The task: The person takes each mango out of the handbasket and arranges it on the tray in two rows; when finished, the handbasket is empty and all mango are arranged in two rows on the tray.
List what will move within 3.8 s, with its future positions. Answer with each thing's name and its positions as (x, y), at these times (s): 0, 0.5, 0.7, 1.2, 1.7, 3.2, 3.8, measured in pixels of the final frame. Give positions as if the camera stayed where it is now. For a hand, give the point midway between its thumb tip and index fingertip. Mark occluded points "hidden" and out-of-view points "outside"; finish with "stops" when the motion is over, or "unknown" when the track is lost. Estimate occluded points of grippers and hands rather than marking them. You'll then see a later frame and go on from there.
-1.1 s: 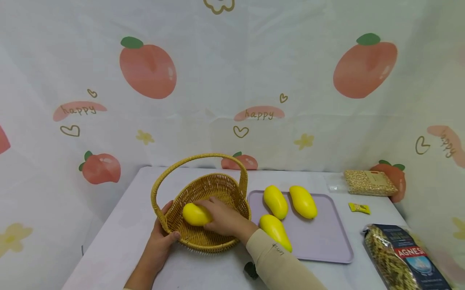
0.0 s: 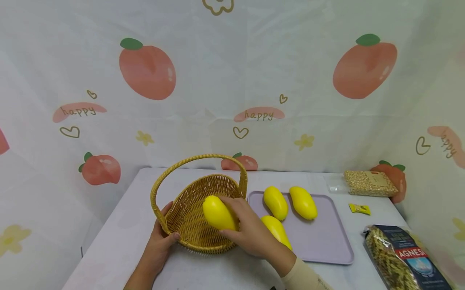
yellow mango: (219, 213) (231, 231) (241, 235) (269, 236) (301, 225) (309, 237) (310, 237)
right hand: (216, 215) (228, 233) (237, 237) (266, 237) (300, 226) (309, 233) (316, 229)

